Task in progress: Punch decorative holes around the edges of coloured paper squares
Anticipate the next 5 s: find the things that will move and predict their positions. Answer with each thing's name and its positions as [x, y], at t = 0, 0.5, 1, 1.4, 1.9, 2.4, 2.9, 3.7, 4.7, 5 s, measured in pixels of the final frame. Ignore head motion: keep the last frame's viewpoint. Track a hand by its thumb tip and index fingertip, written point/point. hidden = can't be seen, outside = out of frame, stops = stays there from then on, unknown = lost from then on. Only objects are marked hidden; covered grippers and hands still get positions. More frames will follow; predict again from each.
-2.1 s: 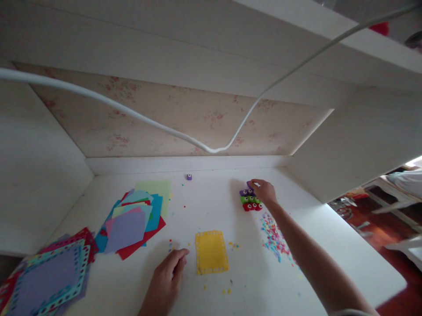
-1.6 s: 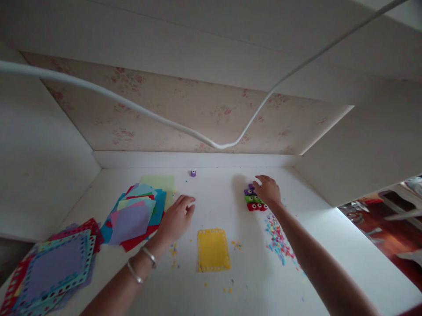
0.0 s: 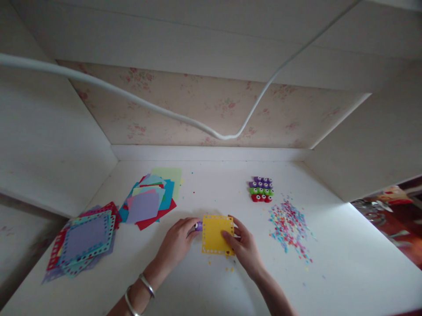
left hand: [196, 231]/[202, 222] [193, 232]/[201, 223] [194, 232]/[202, 222] [194, 231]/[201, 223] [194, 231]/[202, 223] [196, 233]/[202, 221] [197, 231]/[202, 223] [200, 224]/[200, 220] [206, 221]/[201, 230] [207, 221]/[202, 230]
right hand: [225, 231]/[226, 216] [224, 233]/[224, 219] [224, 233]/[225, 220] [224, 234]/[224, 220] [222, 234]/[221, 222] [223, 239]/[221, 222] [218, 244]/[214, 233] stops

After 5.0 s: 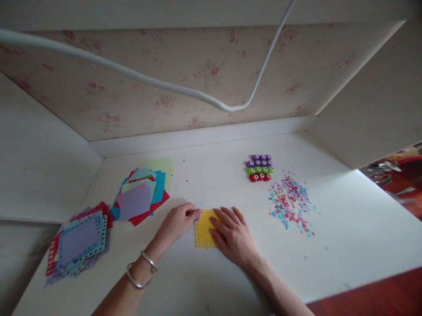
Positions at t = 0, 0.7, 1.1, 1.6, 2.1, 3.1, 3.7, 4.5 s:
purple craft punch: [196, 216] [179, 226] [202, 243] [241, 176] [249, 158] stops
yellow punched paper square: [208, 228] [208, 228] [208, 228] [208, 228] [208, 228] [208, 228] [209, 228] [206, 287]
left hand: [201, 210]/[197, 219] [179, 231]/[180, 221] [198, 247]/[204, 238] [182, 242]/[184, 235] [177, 238]/[181, 235] [177, 236]/[181, 235] [176, 236]/[180, 235] [196, 269]/[201, 245]
right hand: [215, 231]/[209, 220] [216, 232]/[210, 219] [202, 251]/[193, 238] [242, 178]/[240, 175] [247, 155]/[249, 155] [223, 223]/[217, 217] [214, 226]/[213, 209] [225, 229]/[223, 222]

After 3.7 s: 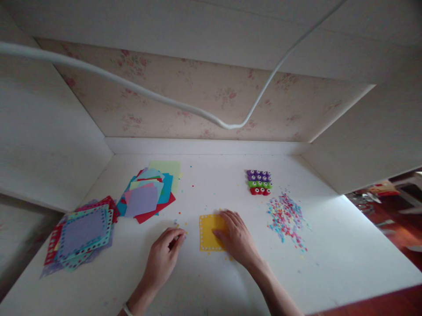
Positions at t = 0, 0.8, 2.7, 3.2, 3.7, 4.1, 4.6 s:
yellow punched paper square: [213, 232] [209, 287] [72, 234] [73, 235] [76, 235] stops
yellow paper scraps: [178, 225] [178, 225] [178, 225] [178, 225] [178, 225] [178, 225] [207, 223]
left hand: [184, 235]/[186, 235] [197, 271]/[204, 247] [68, 252]/[60, 245] [81, 250]/[67, 255] unknown
right hand: [217, 230]/[217, 215] [229, 233]/[226, 228] [204, 268]/[196, 258] [143, 271]/[143, 245] [232, 218]/[231, 207] [134, 271]/[133, 247] [213, 214]/[218, 203]

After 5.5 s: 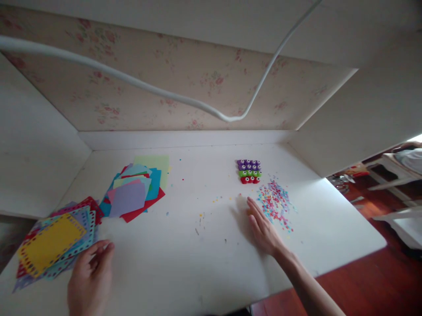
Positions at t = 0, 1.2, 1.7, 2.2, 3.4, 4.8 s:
left hand: [113, 246]/[109, 245] [120, 245]/[116, 243] [124, 245]/[123, 244] [126, 244]/[126, 243] [157, 226]/[158, 226] [118, 212]/[122, 196]
right hand: [247, 220]/[244, 203] [225, 200]/[231, 190] [164, 207]/[164, 194] [208, 196]/[211, 186] [215, 213]/[209, 204] [210, 212]/[207, 204]

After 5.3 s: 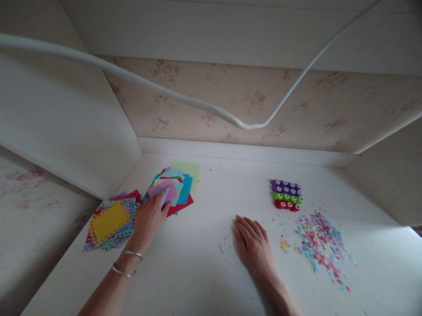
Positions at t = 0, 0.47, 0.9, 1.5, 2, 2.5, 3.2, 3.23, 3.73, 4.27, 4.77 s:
bunch of lilac, pink and light blue paper squares: [162, 191] [161, 189] [164, 189] [171, 196] [196, 221] [210, 231] [207, 226] [208, 227] [216, 228] [209, 234] [215, 232]
pale green paper square: hidden hidden hidden [163, 188] [163, 188] [167, 189] [197, 209] [200, 210] [212, 210] [208, 216] [195, 232]
pale yellow paper square: hidden hidden hidden hidden hidden hidden [165, 190] [165, 190] [167, 188] [181, 204] [194, 234]
left hand: [168, 202]/[165, 191] [155, 204]/[168, 190] [173, 202]/[168, 192] [167, 206]/[170, 200] [189, 225]/[177, 204] [171, 196]/[162, 187] [189, 221]/[195, 212] [190, 222]/[197, 213] [177, 202]/[174, 194] [180, 208]/[179, 200] [178, 199]/[174, 191]
right hand: [238, 232]/[234, 221] [237, 232]/[234, 221] [237, 232]/[234, 221] [228, 231]/[228, 216] [204, 223]/[202, 219] [215, 225]/[217, 229] [217, 223]/[210, 215] [217, 222]/[210, 215] [224, 223]/[231, 206] [216, 231]/[216, 229] [221, 226]/[222, 218]

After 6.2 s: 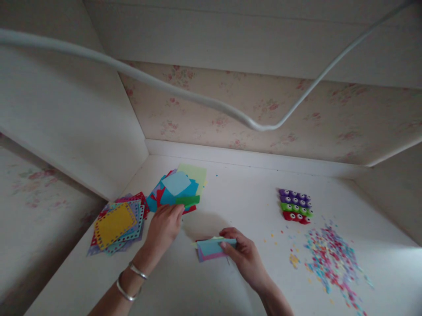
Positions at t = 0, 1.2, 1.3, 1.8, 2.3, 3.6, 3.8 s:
bunch of lilac, pink and light blue paper squares: [215, 248] [213, 250] [215, 247] [224, 240] [218, 244] [228, 244] [221, 251]
dark green paper square: [187, 202] [226, 241] [228, 236] [223, 222] hidden hidden hidden
light blue paper square: [176, 183] [213, 229] [222, 228] hidden hidden hidden hidden
turquoise paper square: [178, 192] [178, 192] [178, 192] [184, 193] [218, 226] [209, 236] [217, 244]
turquoise paper square: hidden hidden hidden hidden [180, 195] [202, 242] hidden
large red paper square: [187, 210] [187, 210] [187, 210] [187, 210] [187, 210] [184, 198] [187, 208]
left hand: [182, 211]/[185, 212] [208, 228]/[214, 217] [212, 232]/[220, 227] [188, 212]/[191, 205] [206, 226]/[211, 219] [188, 212]/[188, 201] [190, 217]/[193, 204]
right hand: [222, 243]/[221, 244] [224, 244]/[224, 244] [224, 240]/[223, 239] [231, 236]/[228, 231] [228, 240]/[225, 237] [235, 240]/[232, 236] [232, 246]/[231, 246]

